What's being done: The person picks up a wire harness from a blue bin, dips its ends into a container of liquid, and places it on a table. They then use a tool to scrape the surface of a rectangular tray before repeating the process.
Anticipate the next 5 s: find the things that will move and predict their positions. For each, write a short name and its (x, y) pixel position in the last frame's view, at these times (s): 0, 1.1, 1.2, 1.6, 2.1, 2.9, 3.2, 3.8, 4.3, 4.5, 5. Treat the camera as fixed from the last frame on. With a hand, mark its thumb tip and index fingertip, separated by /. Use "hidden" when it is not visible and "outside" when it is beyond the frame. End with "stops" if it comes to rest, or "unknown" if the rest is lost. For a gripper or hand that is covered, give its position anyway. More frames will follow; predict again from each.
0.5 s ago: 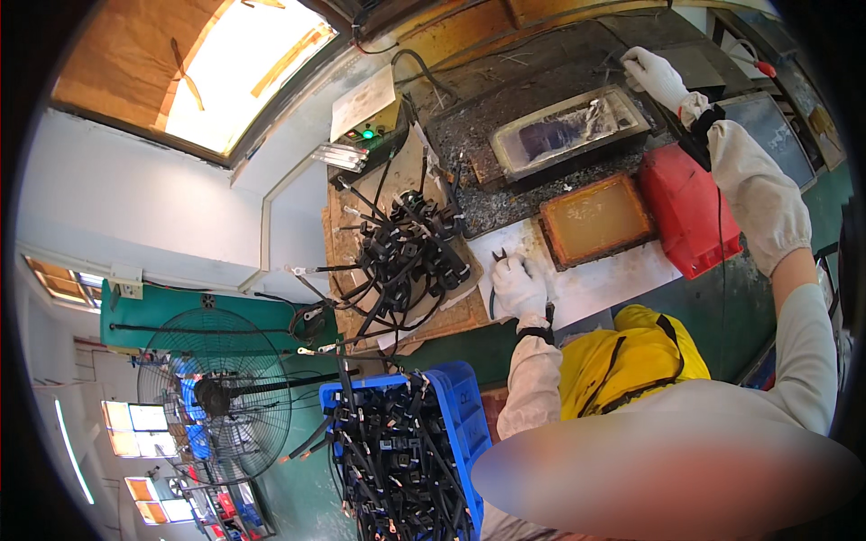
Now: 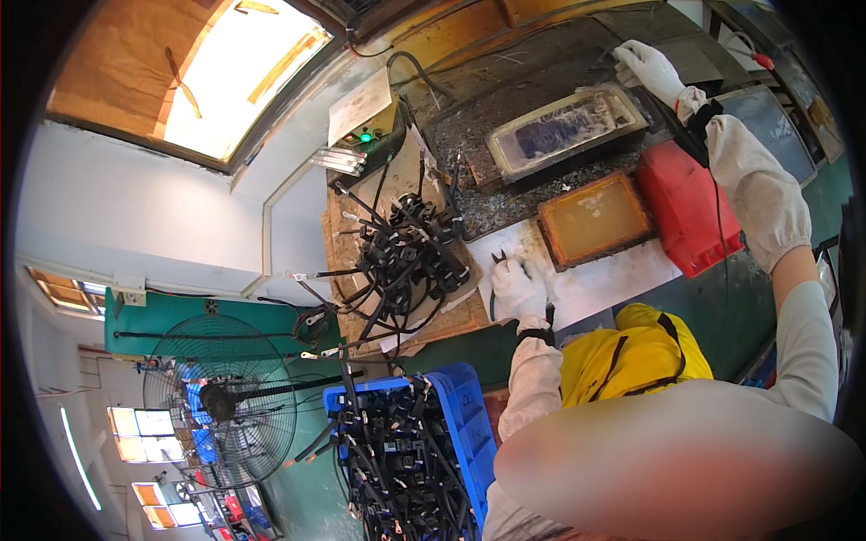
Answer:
thin metal scraper: (605, 58) (625, 93) (623, 93) (626, 96) (638, 91) (627, 123) (628, 124) (652, 93) (635, 100) (640, 97) (661, 89)
right hand: (618, 50)/(615, 55) (646, 75)/(641, 74) (645, 75)/(639, 73) (649, 78)/(643, 76) (662, 78)/(655, 76) (668, 137)/(649, 126) (672, 157)/(655, 142) (679, 109)/(669, 94) (668, 111)/(658, 100) (671, 108)/(662, 95) (679, 64)/(674, 67)

